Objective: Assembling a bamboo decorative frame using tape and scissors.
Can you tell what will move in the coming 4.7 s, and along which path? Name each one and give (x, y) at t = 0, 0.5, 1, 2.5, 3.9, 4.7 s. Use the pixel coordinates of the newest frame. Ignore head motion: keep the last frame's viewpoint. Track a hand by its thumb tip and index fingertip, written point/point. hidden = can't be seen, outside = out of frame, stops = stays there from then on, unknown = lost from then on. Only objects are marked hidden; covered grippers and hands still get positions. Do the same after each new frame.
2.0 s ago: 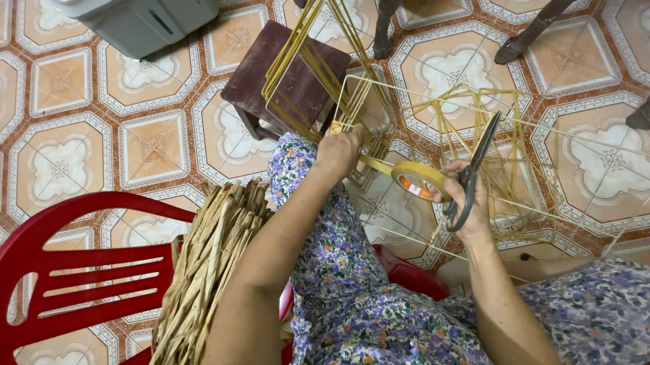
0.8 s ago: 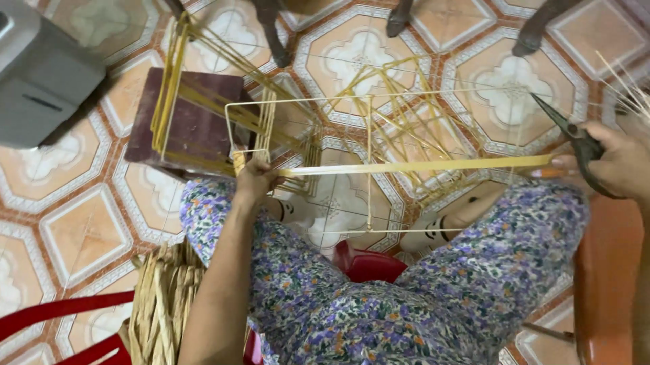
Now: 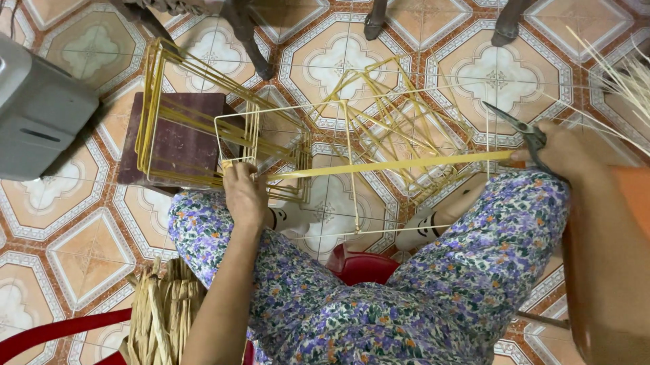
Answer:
large black scissors: (531, 137) (534, 137) (517, 149) (554, 218) (511, 134) (269, 81)
yellow tape roll: (516, 160) (521, 156) (504, 165) (500, 152) (406, 64) (249, 119)
rectangular wire frame with handle: (351, 170) (356, 167) (352, 170) (330, 179) (360, 173) (318, 183)
left hand: (261, 173)/(255, 170) (347, 175)/(345, 167) (363, 161)/(354, 153) (481, 142)/(483, 139) (412, 112)/(411, 94) (246, 164)/(244, 140)
right hand: (510, 159)/(534, 148) (511, 158)/(528, 145) (497, 164)/(510, 152) (540, 216)/(532, 214) (500, 145)/(499, 151) (260, 106)/(259, 103)

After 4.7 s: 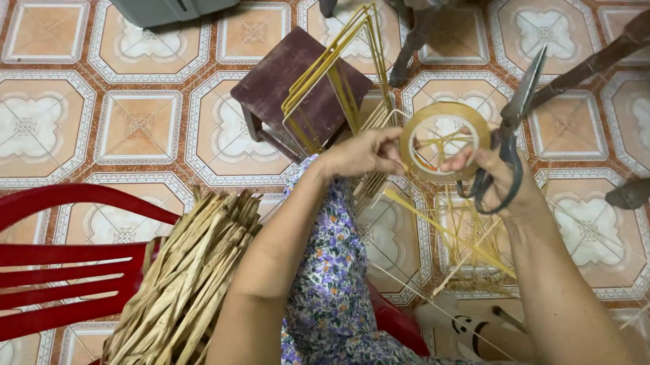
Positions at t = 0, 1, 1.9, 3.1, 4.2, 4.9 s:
large black scissors: (507, 132) (399, 52) (436, 39) hidden outside (638, 281)
yellow tape roll: (445, 142) (377, 97) (425, 85) hidden (638, 305) (585, 284)
rectangular wire frame with handle: (462, 241) (438, 227) (443, 229) (464, 238) (460, 244) (444, 240)
left hand: (401, 172)/(415, 150) (359, 150)/(357, 143) (368, 147)/(373, 144) (380, 100)/(380, 113) (371, 101)/(372, 113) (422, 132)/(411, 131)
right hand: (482, 146)/(464, 135) (378, 65)/(377, 66) (417, 52)/(422, 50) unknown

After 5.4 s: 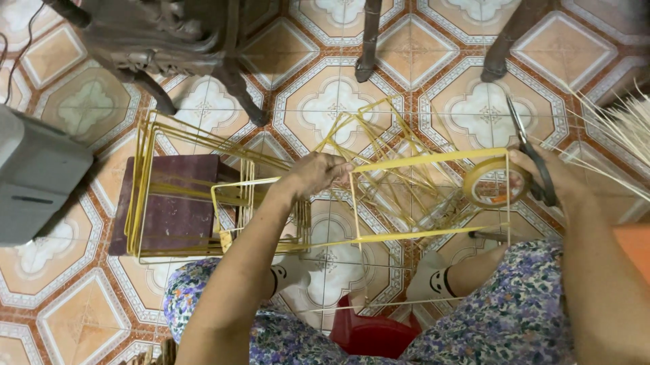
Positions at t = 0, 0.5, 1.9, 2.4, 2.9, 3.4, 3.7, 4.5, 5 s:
large black scissors: (528, 150) (510, 150) (461, 273) outside (637, 277) (616, 279) (604, 305) (312, 226) (261, 204)
yellow tape roll: (496, 182) (478, 182) (393, 310) (594, 282) (544, 289) (529, 284) (537, 296) (263, 256) (227, 230)
rectangular wire frame with handle: (359, 238) (349, 235) outside (377, 349) outside (369, 303) (369, 293) (371, 303) (342, 292)
left hand: (353, 168)/(346, 178) (444, 156)/(448, 150) (279, 308)/(288, 310) (265, 305)/(269, 315) (279, 334)/(289, 330) (468, 321)/(467, 312) (530, 318)/(493, 311) (194, 241)/(212, 257) (181, 243)/(199, 252)
right hand: (510, 153)/(507, 155) (488, 151)/(485, 160) (435, 322)/(423, 259) (633, 283)/(640, 257) (584, 293)/(589, 269) (568, 289)/(575, 274) (589, 316)/(561, 288) (309, 257)/(290, 222) (249, 211)/(251, 213)

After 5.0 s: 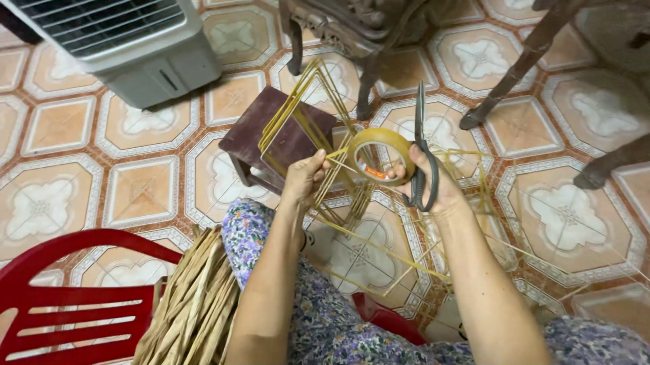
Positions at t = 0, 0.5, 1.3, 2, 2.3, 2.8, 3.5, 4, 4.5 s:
large black scissors: (421, 150) (438, 143) (645, 297) (614, 279) (593, 272) (571, 273) (571, 274) (560, 269) (620, 268)
yellow tape roll: (381, 156) (394, 151) (603, 304) (580, 292) (566, 290) (540, 289) (538, 291) (533, 288) (570, 256)
rectangular wire frame with handle: (421, 259) (419, 253) (410, 251) (407, 250) (416, 249) (413, 251) (407, 251) (398, 244) (408, 243)
left hand: (322, 153)/(327, 168) (325, 148)/(332, 147) (322, 150)/(320, 155) (315, 146)/(315, 150) (322, 144)/(324, 150) (370, 165)/(364, 159) (439, 209)/(436, 207) (511, 241)/(537, 239) (586, 247)/(579, 245)
right hand: (415, 149)/(402, 155) (434, 143)/(418, 144) (618, 293)/(626, 290) (586, 275)/(593, 272) (572, 274)/(574, 270) (554, 276)/(550, 268) (554, 278)/(552, 272) (544, 276)/(539, 264) (593, 264)/(587, 253)

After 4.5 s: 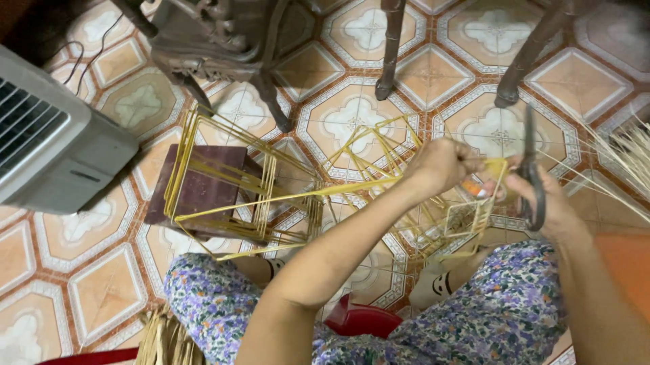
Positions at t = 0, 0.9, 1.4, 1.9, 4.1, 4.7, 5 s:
large black scissors: (529, 170) (371, 218) (540, 226) (638, 231) (633, 331) (484, 297) (492, 297)
yellow tape roll: (485, 178) (345, 233) (511, 255) (607, 268) (478, 195) (484, 218) (483, 206)
rectangular wire frame with handle: (335, 235) (340, 282) (378, 298) stops
left hand: (481, 170)/(477, 169) (301, 237)/(315, 237) (317, 255)/(326, 253) (323, 259)/(325, 254) (430, 242)/(452, 215) (431, 258)/(452, 234) (431, 253)/(451, 223)
right hand: (504, 179)/(500, 168) (352, 249)/(363, 221) unknown

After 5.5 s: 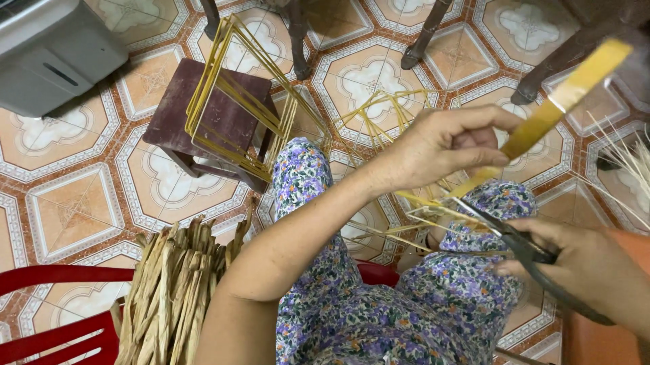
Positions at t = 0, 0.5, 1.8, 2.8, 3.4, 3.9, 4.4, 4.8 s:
large black scissors: (516, 241) (395, 196) (433, 223) (248, 110) (330, 60) (486, 61) (553, 134) (550, 192)
yellow tape roll: (565, 98) (279, 17) (272, 93) (321, 157) (285, 148) (241, 123) (203, 138) (228, 144)
rectangular wire frame with handle: (432, 225) (440, 219) (428, 157) (413, 157) stops
rectangular wire frame with handle: hidden hidden hidden (270, 148) (302, 117) (419, 96) (424, 134) (421, 172)
left hand: (499, 162)/(525, 125) (304, 73)/(295, 62) (286, 120)/(282, 115) (297, 193)/(304, 184) (269, 190)/(275, 167) (256, 150)/(251, 143) (225, 145)/(220, 145) (234, 159)/(233, 155)
right hand: (508, 274)/(513, 239) (414, 204)/(403, 182) (454, 206)/(443, 205) (246, 120)/(249, 108) (326, 78)/(330, 64) (459, 66)/(489, 51) (546, 123)/(570, 119) (553, 170)/(548, 173)

